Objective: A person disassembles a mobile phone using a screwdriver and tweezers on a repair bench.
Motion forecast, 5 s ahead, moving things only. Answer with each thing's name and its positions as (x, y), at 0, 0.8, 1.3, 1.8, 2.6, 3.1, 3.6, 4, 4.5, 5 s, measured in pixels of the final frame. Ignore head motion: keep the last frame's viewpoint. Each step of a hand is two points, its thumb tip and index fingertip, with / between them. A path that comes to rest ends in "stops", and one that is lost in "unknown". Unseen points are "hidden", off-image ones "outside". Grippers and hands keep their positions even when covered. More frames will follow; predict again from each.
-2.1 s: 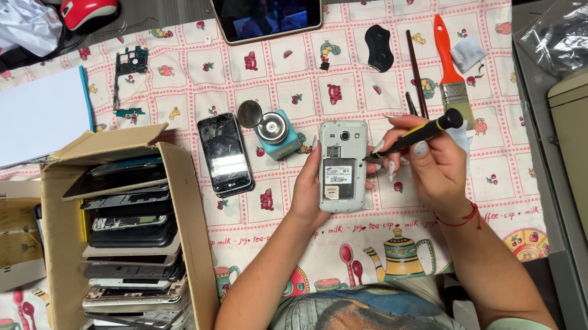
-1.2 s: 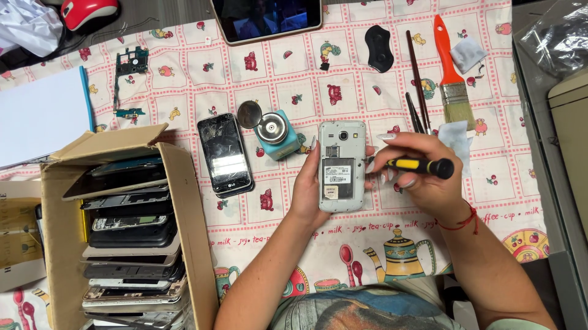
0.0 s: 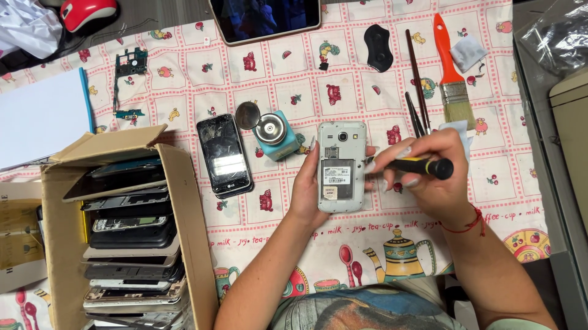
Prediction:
black and yellow screwdriver: (410, 165) (408, 170) (407, 171) (413, 167) (407, 164) (404, 159) (401, 157) hidden (393, 150) (394, 146)
right hand: (413, 177)/(409, 152) (403, 187)/(402, 156) (392, 187)/(401, 160) (392, 181)/(415, 158) (400, 180)/(393, 153) (408, 174)/(411, 145) (396, 169)/(395, 152) (400, 159)/(391, 142) (395, 160)/(376, 137) (393, 160)/(377, 146)

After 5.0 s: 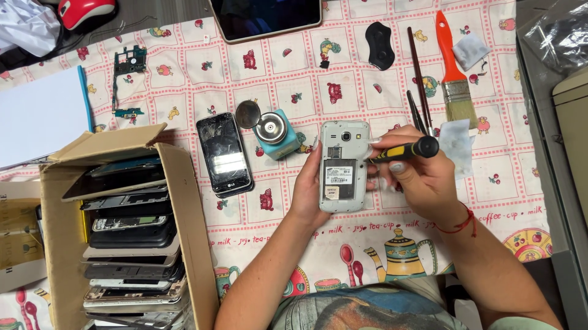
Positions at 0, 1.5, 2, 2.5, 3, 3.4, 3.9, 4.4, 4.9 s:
white phone without back cover: (344, 166) (336, 163) (331, 161) (336, 163) (336, 163) (333, 162) stops
black and yellow screwdriver: (401, 152) (398, 127) (397, 117) stops
black tweezers: (417, 117) (417, 117) (417, 117) (438, 96) (414, 137) (411, 143) (408, 147) stops
left hand: (321, 140)/(362, 144) (309, 140)/(355, 131) (303, 138)/(351, 130) (309, 140)/(357, 132) (308, 141)/(354, 137) (305, 140)/(351, 131) stops
right hand: (394, 159)/(378, 146) (391, 132)/(404, 108) (414, 126)/(428, 129) (435, 93)/(429, 100) (400, 143)/(407, 134) (394, 149)/(401, 137) (392, 152)/(393, 146) (394, 154)/(393, 152) (393, 153)/(394, 151)

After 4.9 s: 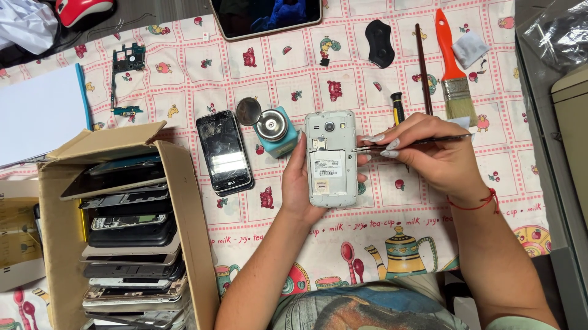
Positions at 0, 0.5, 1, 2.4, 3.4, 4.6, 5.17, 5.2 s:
black tweezers: (415, 142) (416, 144) (417, 145) (407, 132) (407, 138) (403, 129) (404, 135) (404, 135)
right hand: (394, 150)/(396, 148) (386, 153)/(395, 147) (388, 155)/(397, 152) (384, 140)/(395, 133) (385, 146)/(399, 141) (385, 137)/(397, 131) (384, 143)/(395, 136) (385, 143)/(395, 136)

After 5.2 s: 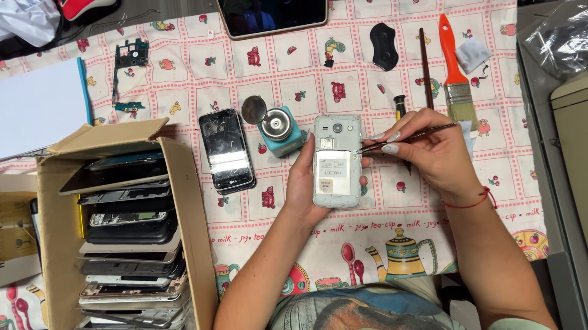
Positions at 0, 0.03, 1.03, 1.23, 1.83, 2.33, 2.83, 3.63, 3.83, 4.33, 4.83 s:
black and yellow screwdriver: (401, 114) (401, 114) (401, 114) (401, 114) (401, 114) (401, 114) (401, 114) (459, 118) (429, 151) (404, 176) (398, 182)
black tweezers: (410, 138) (410, 137) (439, 118) (427, 113) (402, 128) (405, 123) (418, 114) (425, 129) stops
right hand: (389, 145)/(399, 138) (389, 145)/(400, 138) (406, 125)/(424, 119) (399, 118)/(409, 112) (381, 136)/(387, 127) (381, 132)/(388, 120) (415, 127)/(420, 113) (439, 112)/(448, 113) (428, 149)/(435, 140) (377, 177)/(395, 169) (374, 190)/(373, 168)

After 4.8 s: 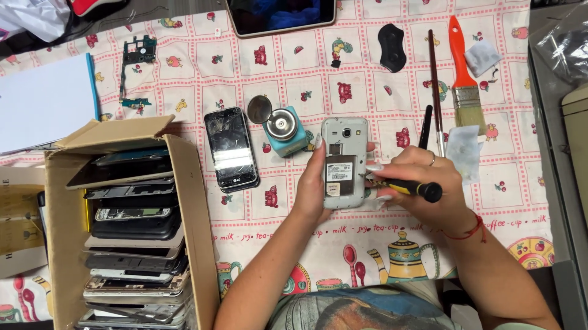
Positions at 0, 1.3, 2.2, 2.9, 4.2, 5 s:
white phone without back cover: (345, 163) (353, 167) (337, 162) (332, 163) (338, 169) (343, 172)
black and yellow screwdriver: (402, 185) (397, 184) (410, 188) (390, 197) (406, 188) (388, 197)
left hand: (327, 140)/(363, 138) (342, 141)/(371, 147) (316, 156)/(343, 129) (307, 155)/(344, 131) (316, 165)/(346, 134) (326, 168)/(349, 138)
right hand: (378, 193)/(377, 170) (403, 188)/(383, 183) (422, 201)/(440, 208) (416, 207)/(416, 209) (411, 200)/(440, 206) (416, 208)/(410, 200)

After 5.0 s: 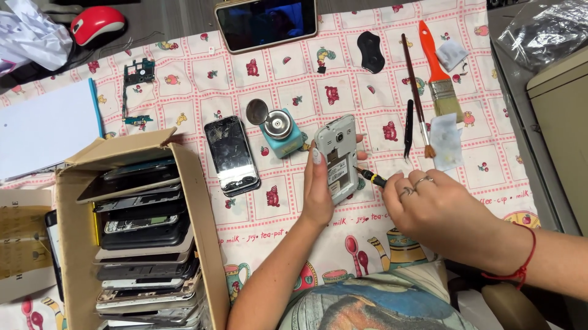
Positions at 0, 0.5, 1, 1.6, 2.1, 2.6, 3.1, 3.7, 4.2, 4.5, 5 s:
white phone without back cover: (337, 160) (351, 166) (349, 161) (342, 160) (347, 160) (354, 161) (342, 159) (342, 162) stops
black and yellow screwdriver: (380, 182) (380, 179) (386, 177) (370, 175) (411, 199) (416, 178) (378, 170) (382, 176) stops
left hand: (322, 157)/(340, 131) (338, 149)/(358, 139) (335, 160)/(355, 138) (323, 152)/(348, 138) (331, 161)/(352, 137) (341, 163)/(358, 137) (327, 153)/(346, 130) (319, 149)/(354, 134) (322, 148)/(356, 135) (321, 150)/(355, 135) (328, 154)/(354, 134)
right hand: (406, 186)/(400, 181) (401, 180)/(405, 185) (393, 180)/(411, 199) (393, 185)/(393, 171) (380, 185)/(387, 196) (396, 170)/(386, 165) (392, 182)/(380, 165) (389, 184)/(412, 177) (385, 186)/(418, 190) (421, 183)/(404, 176) (419, 173)/(413, 186)

